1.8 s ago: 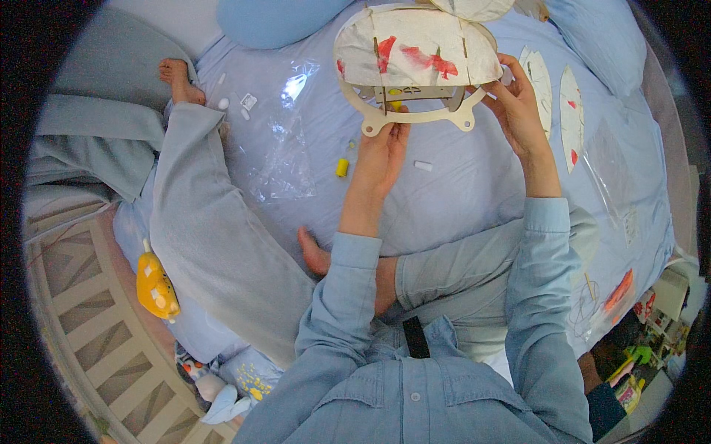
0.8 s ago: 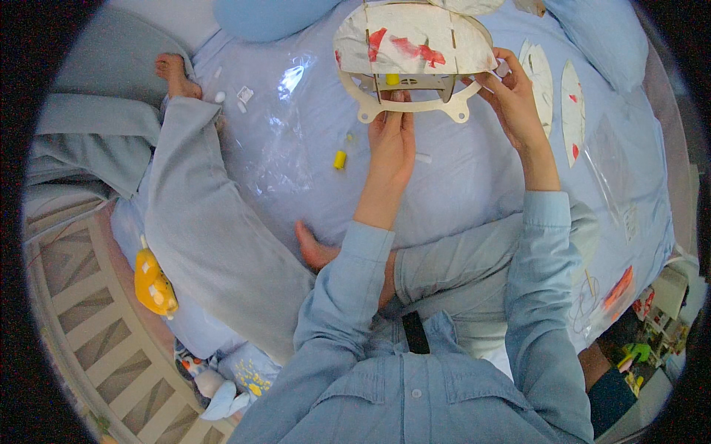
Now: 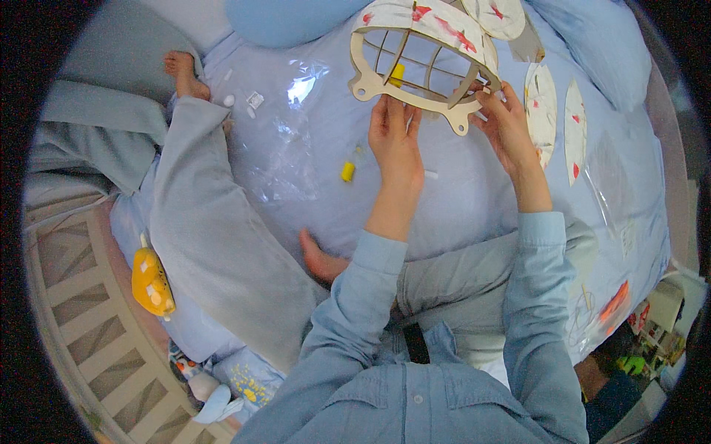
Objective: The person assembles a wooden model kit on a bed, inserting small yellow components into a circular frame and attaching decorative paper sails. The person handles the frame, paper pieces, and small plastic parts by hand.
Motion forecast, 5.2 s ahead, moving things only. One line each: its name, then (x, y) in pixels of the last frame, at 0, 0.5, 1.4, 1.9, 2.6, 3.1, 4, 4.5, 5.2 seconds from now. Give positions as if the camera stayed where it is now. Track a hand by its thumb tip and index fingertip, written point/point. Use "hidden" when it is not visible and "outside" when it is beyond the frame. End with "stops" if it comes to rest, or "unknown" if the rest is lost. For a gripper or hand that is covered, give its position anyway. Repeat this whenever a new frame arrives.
wooden rabbit lantern frame with paper panels: (428, 55) (431, 54) (412, 52) (416, 68) (450, 82) (454, 87) (453, 82) (459, 79) (462, 80)
small yellow cylindrical light: (397, 74) (403, 82) (416, 64) (409, 78) (460, 102) (463, 110) (470, 107) (480, 109) (488, 111)
left hand: (392, 99)/(393, 90) (394, 90)/(371, 97) (414, 76)/(399, 66) (407, 86)/(394, 73) (448, 107)/(436, 83) (447, 117)/(438, 97) (452, 119)/(441, 95) (460, 118)/(450, 92) (466, 117)/(461, 90)
right hand: (482, 91)/(484, 83) (486, 92)/(473, 81) (486, 91)/(462, 94) (530, 130)/(539, 125) (492, 115)/(490, 102) (472, 115)/(477, 97) (485, 121)/(508, 119) (475, 124)/(499, 107) (478, 123)/(503, 109)

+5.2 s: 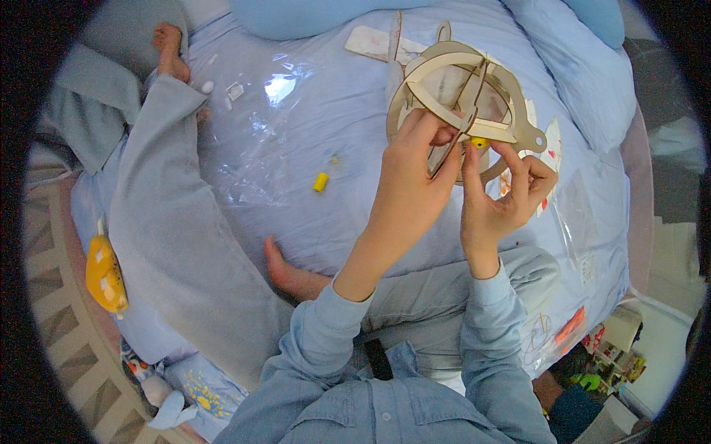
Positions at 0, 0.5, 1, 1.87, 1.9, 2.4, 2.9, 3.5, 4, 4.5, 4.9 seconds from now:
wooden rabbit lantern frame with paper panels: (461, 109) (456, 107) (457, 106) (452, 112) (451, 112) (452, 115) (482, 99) (534, 110) (514, 117) (507, 111) (536, 126)
small yellow cylindrical light: (479, 142) (474, 143) (471, 143) (465, 140) (465, 140) (459, 131) (473, 128) (498, 142) (493, 143) (490, 144) (487, 145)
left hand: (458, 145)/(458, 119) (452, 143)/(449, 119) (452, 141)/(450, 113) (454, 143)/(446, 121) (454, 144)/(446, 121) (451, 148)/(440, 122) (448, 155)/(447, 126) (453, 159)/(467, 115) (463, 155)/(455, 116) (464, 145)/(450, 107) (482, 149)/(468, 118)
right hand: (467, 153)/(495, 143) (461, 153)/(495, 144) (466, 157)/(486, 142) (508, 148)/(509, 133) (508, 147)/(502, 130) (465, 150)/(477, 133) (480, 156)/(492, 140) (491, 172)/(507, 160) (470, 184)/(494, 169) (471, 166)/(508, 156) (477, 171)/(506, 160)

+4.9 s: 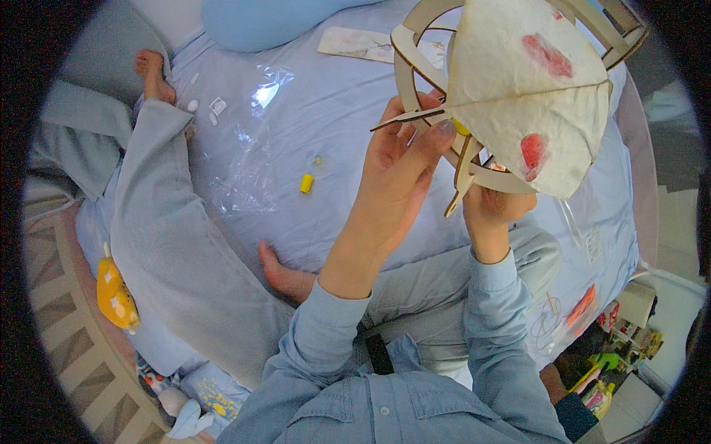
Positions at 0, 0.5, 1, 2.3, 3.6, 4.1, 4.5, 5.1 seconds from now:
wooden rabbit lantern frame with paper panels: (505, 98) (513, 97) (504, 122) (502, 125) (508, 155) (484, 158) (477, 157) (475, 158)
small yellow cylindrical light: (460, 127) (480, 121) (485, 164) (483, 195) (495, 212) (492, 186) (485, 175) (483, 171)
left hand: (444, 130)/(429, 100) (450, 148)/(447, 112) (449, 184)/(442, 149) (408, 205)/(403, 194) (459, 237)/(456, 219) (461, 185)/(458, 120) (458, 173)/(454, 114) (455, 168)/(451, 116)
right hand: (455, 154)/(481, 139) (472, 150)/(490, 137) (463, 187)/(486, 166) (489, 239)/(503, 161) (502, 206)/(466, 208) (519, 193)/(469, 133) (511, 165)/(465, 133) (513, 151)/(464, 117)

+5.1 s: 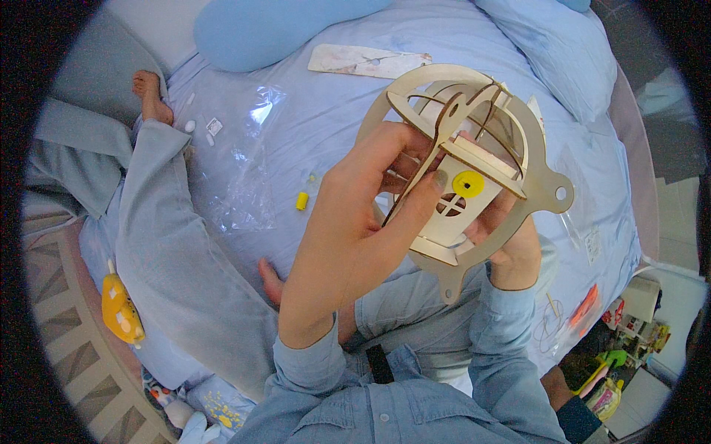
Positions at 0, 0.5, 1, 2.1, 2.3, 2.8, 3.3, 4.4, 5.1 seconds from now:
wooden rabbit lantern frame with paper panels: (458, 172) (431, 150) (388, 121) (435, 96) (443, 99) (453, 107) (465, 113) (473, 116) (449, 118)
small yellow cylindrical light: (468, 184) (434, 153) (399, 120) (442, 142) (449, 150) (458, 162) (471, 174) (479, 177) (454, 143)
left hand: (437, 184)/(432, 133) (402, 152)/(399, 134) (382, 137)/(366, 113) (416, 175)/(401, 149) (417, 187)/(410, 157) (423, 200)/(420, 173) (443, 210)/(448, 190) (444, 214)/(447, 190) (436, 174)/(423, 153)
right hand: (496, 163)/(448, 131) (473, 153)/(443, 157) (472, 138)/(460, 125) (436, 178)/(464, 152) (436, 190)/(467, 166) (433, 199)/(463, 181) (432, 220)/(472, 188) (446, 211)/(485, 189) (466, 173)/(490, 138)

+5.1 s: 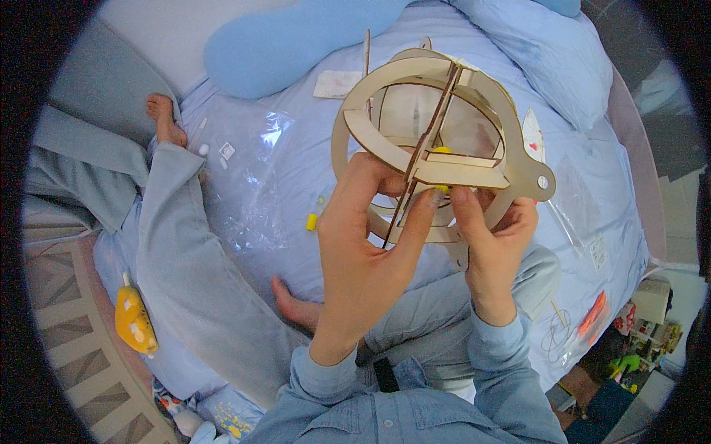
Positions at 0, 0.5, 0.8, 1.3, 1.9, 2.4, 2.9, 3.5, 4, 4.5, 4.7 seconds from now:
wooden rabbit lantern frame with paper panels: (435, 144) (431, 145) (429, 149) (436, 146) (434, 145) (434, 147) (439, 135) (447, 133) (446, 131) (438, 128) (418, 123)
small yellow cylindrical light: (441, 166) (439, 160) (438, 182) (436, 159) (436, 159) (447, 187) (446, 158) (463, 164) (457, 162) (459, 155) (430, 146)
left hand: (425, 196)/(412, 178) (422, 199)/(412, 167) (421, 197)/(401, 181) (420, 197)/(392, 180) (429, 200)/(397, 180) (422, 193)/(406, 180) (421, 201)/(409, 161) (436, 208)/(425, 168) (435, 207)/(424, 167) (433, 198)/(424, 158) (422, 187)/(413, 153)
right hand: (454, 193)/(476, 159) (446, 198)/(464, 161) (443, 195)/(462, 161) (442, 192)/(464, 160) (444, 194)/(469, 157) (457, 193)/(474, 167) (446, 202)/(480, 164) (452, 207)/(491, 172) (460, 204)/(493, 168) (467, 190)/(486, 162) (467, 186)/(477, 156)

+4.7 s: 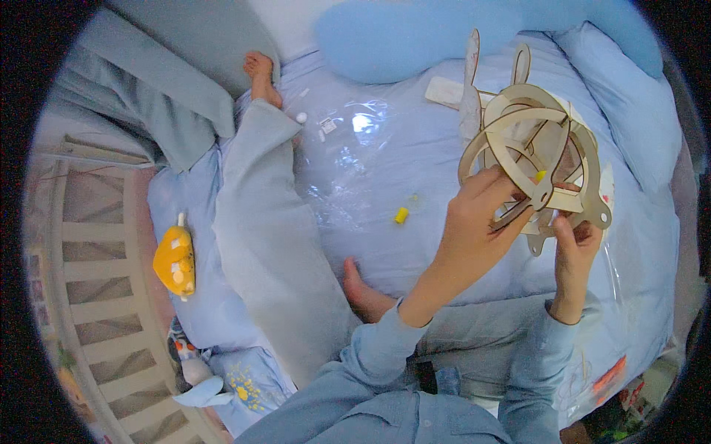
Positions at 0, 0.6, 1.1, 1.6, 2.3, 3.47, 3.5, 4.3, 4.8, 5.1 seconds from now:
wooden rabbit lantern frame with paper panels: (531, 153) (482, 129) (476, 136) (504, 136) (515, 142) (506, 158) stops
small yellow cylindrical light: (540, 176) (504, 184) (501, 190) (517, 187) (510, 186) (502, 192) stops
small yellow cylindrical light: (401, 215) (401, 215) (401, 215) (401, 215) (401, 215) (402, 211) (403, 211) (410, 198) stops
small white plastic piece: hidden hidden hidden (470, 232) (470, 232) (470, 232) (470, 232) (471, 232) (445, 224) (442, 224)
left hand: (527, 210)/(528, 179) (492, 215)/(498, 207) (485, 217)/(490, 210) (466, 204)/(450, 178) (470, 205)/(468, 192) (403, 214)/(395, 193) (403, 215)/(395, 196) (467, 235)/(466, 223) (435, 226)/(435, 216) (429, 225)/(433, 213)
right hand: (555, 219)/(565, 195) (550, 187)/(527, 170) (524, 195)/(522, 170) (530, 196)/(526, 179) (524, 190)/(523, 178) (553, 218)/(558, 209) (552, 218)/(557, 210) (546, 211)/(552, 214) (537, 209)/(538, 209) (540, 204)/(537, 204)

